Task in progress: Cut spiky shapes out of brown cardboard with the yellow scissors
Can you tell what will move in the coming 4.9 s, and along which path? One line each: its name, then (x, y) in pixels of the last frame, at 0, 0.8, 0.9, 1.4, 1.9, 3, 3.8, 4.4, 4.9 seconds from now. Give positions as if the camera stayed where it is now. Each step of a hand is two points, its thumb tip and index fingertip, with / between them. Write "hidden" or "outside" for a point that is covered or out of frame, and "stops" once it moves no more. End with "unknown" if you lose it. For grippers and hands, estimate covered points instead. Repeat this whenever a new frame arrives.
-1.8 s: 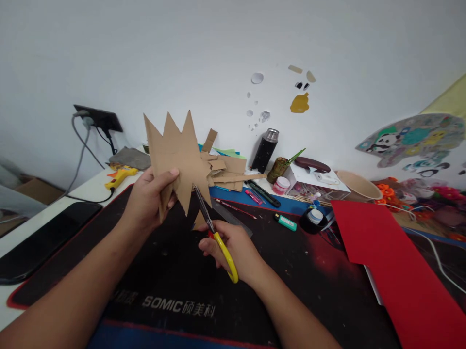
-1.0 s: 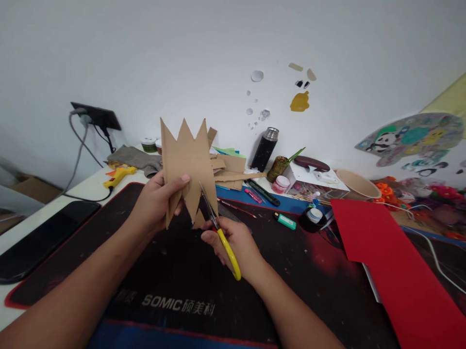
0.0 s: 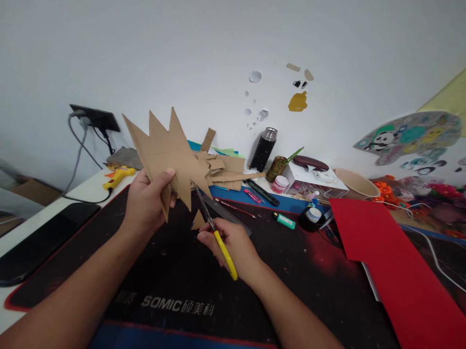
spiky brown cardboard cutout: (170, 161) (173, 161) (172, 162) (173, 162) (173, 161) (175, 163) (176, 164) (195, 169) (191, 174)
scissors with yellow and red handles: (216, 232) (214, 232) (214, 232) (215, 233) (215, 233) (214, 238) (223, 227) (238, 217) (232, 220)
left hand: (180, 170)/(170, 170) (183, 172)/(173, 174) (182, 172)/(172, 173) (183, 172)/(174, 174) (185, 173)/(175, 174) (185, 174)/(178, 178) (180, 168)/(175, 174) (201, 185)/(204, 183) (188, 173)/(205, 176)
right hand: (194, 234)/(200, 238) (191, 236)/(198, 239) (191, 236)/(198, 238) (191, 234)/(199, 240) (192, 236)/(202, 242) (190, 235)/(199, 248) (205, 220)/(205, 233) (227, 202)/(220, 214) (211, 212)/(217, 219)

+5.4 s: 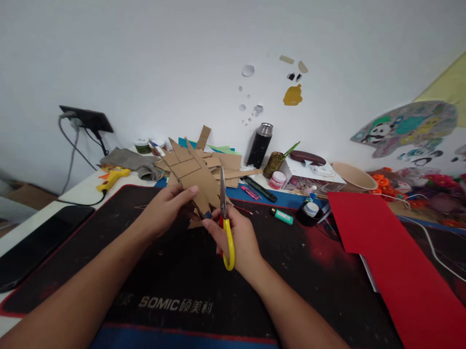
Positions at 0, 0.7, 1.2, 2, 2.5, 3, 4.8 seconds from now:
spiky brown cardboard cutout: (194, 177) (166, 163) (169, 161) (180, 168) (186, 175) (193, 180) (192, 179)
scissors with yellow and red handles: (226, 221) (220, 225) (207, 235) (208, 236) stops
left hand: (202, 188)/(204, 193) (164, 163)/(162, 167) (157, 164)/(159, 163) (173, 167)/(173, 167) (182, 174)/(181, 174) (189, 179)/(191, 178) (188, 179)/(187, 183)
right hand: (199, 222)/(210, 220) (233, 220)/(192, 215) (193, 237)/(185, 235) (186, 239)/(187, 236) (186, 240)/(188, 236) (187, 237)/(190, 237) (185, 236)/(195, 241)

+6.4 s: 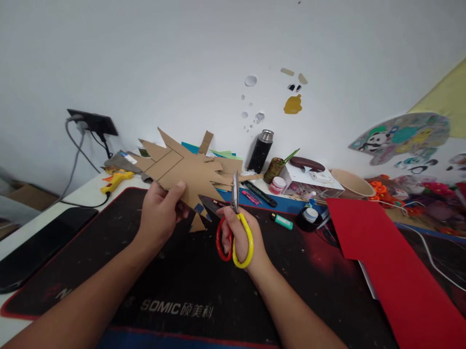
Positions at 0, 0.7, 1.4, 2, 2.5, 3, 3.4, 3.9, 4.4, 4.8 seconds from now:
spiky brown cardboard cutout: (183, 173) (191, 175) (186, 176) (167, 191) (182, 162) (197, 175) (206, 181) (211, 183) (215, 182) (218, 180)
scissors with yellow and red handles: (235, 221) (246, 215) (246, 217) (234, 223) (233, 228) (241, 220) stops
left hand: (188, 180)/(179, 184) (192, 190)/(184, 187) (175, 173)/(189, 177) (183, 179)/(204, 175) (191, 184)/(193, 182) (190, 181)/(186, 181) (201, 187)/(197, 187) (203, 186)/(199, 194) (200, 181)/(202, 194) (200, 187)/(201, 190)
right hand: (225, 205)/(216, 215) (242, 196)/(228, 211) (236, 201)/(231, 210) (224, 208)/(219, 218) (222, 210)/(217, 218) (240, 197)/(227, 208) (231, 200)/(230, 223) (229, 202)/(222, 223) (224, 206)/(222, 217) (226, 205)/(224, 215)

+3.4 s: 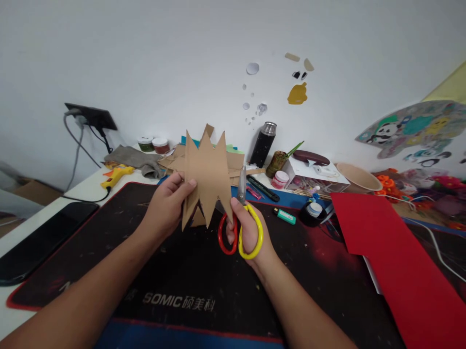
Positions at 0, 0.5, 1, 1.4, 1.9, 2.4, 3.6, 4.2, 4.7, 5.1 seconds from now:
spiky brown cardboard cutout: (207, 175) (212, 177) (216, 176) (219, 175) (219, 176) (209, 179) (223, 181) (225, 182) (226, 188) (209, 180)
scissors with yellow and red handles: (242, 214) (238, 216) (240, 214) (240, 213) (240, 219) (233, 225) (227, 240) (227, 239) (225, 238) (214, 240)
left hand: (201, 181)/(197, 181) (204, 180)/(199, 188) (200, 176)/(202, 189) (201, 182)/(202, 185) (220, 200)/(214, 197) (216, 199)/(210, 195) (219, 193)/(216, 191) (220, 197)/(219, 188) (223, 199)/(221, 188) (205, 184)/(203, 183)
right hand: (232, 195)/(232, 218) (231, 197)/(224, 218) (225, 201)/(224, 212) (227, 200)/(225, 210) (230, 201)/(225, 211) (222, 205)/(220, 219) (215, 212)/(205, 230) (215, 213)/(206, 226) (212, 213)/(203, 228) (199, 227)/(192, 240)

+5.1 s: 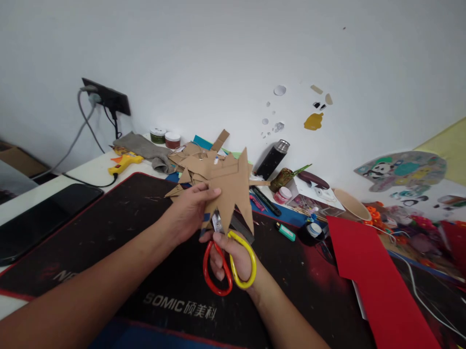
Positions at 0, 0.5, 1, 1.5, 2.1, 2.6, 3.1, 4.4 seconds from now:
spiky brown cardboard cutout: (229, 187) (215, 178) (230, 192) (247, 189) (247, 188) (244, 188) (239, 190) (246, 191)
scissors with yellow and red handles: (225, 247) (242, 231) (249, 228) (260, 222) (258, 224) (255, 227) stops
left hand: (227, 191)/(221, 188) (215, 178)/(210, 171) (232, 198)/(226, 189) (235, 212)/(230, 200) (235, 205)/(225, 196) (229, 205)/(227, 195) (230, 210)/(223, 209) (235, 203)/(236, 207)
right hand: (214, 232)/(201, 243) (239, 211)/(222, 218) (240, 209)/(240, 229) (254, 203)/(251, 224) (252, 205)/(249, 220) (249, 207)/(247, 222) (247, 209)/(245, 223) (249, 207)/(243, 219)

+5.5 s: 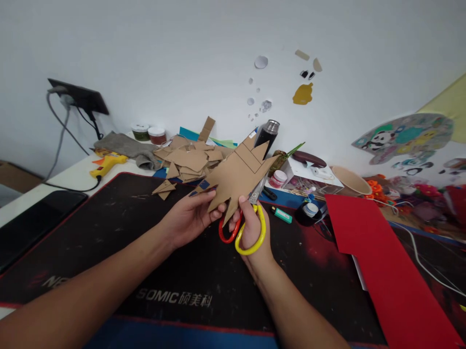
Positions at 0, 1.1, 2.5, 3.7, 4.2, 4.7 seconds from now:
spiky brown cardboard cutout: (236, 175) (237, 173) (239, 174) (232, 170) (243, 169) (233, 169)
scissors with yellow and red handles: (245, 216) (244, 221) (238, 225) (241, 212) (248, 211) (240, 215)
left hand: (220, 194)/(220, 190) (215, 190)/(213, 186) (213, 180)/(210, 196) (224, 197)/(219, 190) (213, 187)/(215, 184) (207, 190)/(209, 171)
right hand: (239, 194)/(239, 207) (235, 196)/(237, 208) (224, 205)/(227, 212) (229, 195)/(229, 206) (236, 191)/(238, 204) (224, 201)/(230, 212)

